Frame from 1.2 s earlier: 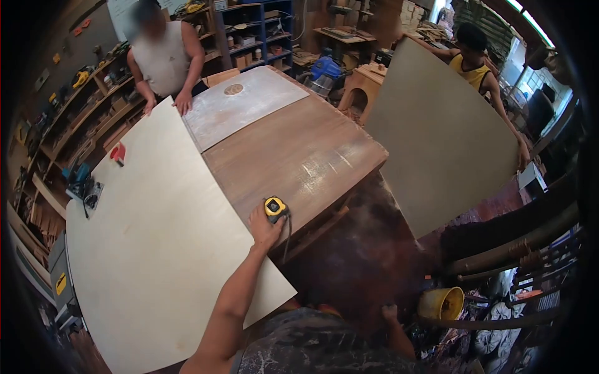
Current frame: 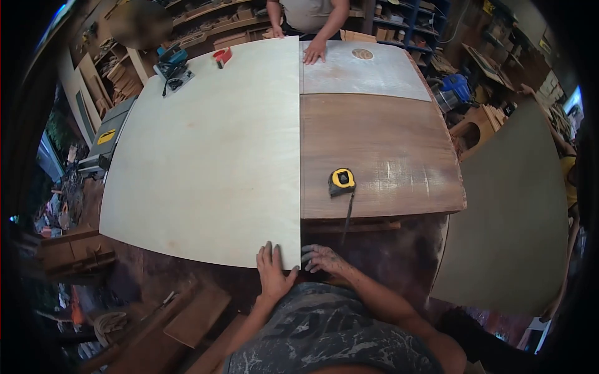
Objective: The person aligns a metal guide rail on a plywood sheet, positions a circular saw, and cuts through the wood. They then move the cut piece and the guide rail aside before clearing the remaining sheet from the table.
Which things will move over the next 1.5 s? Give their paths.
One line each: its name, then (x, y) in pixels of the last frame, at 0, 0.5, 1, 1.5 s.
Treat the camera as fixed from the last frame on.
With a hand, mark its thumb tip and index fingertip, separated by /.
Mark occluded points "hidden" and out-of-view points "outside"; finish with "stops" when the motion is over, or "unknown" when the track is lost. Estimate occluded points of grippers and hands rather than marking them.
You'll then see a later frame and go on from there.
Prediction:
left hand: (297, 269)/(277, 245) (263, 266)/(265, 244) stops
right hand: (309, 260)/(301, 251) (291, 243)/(293, 230) stops

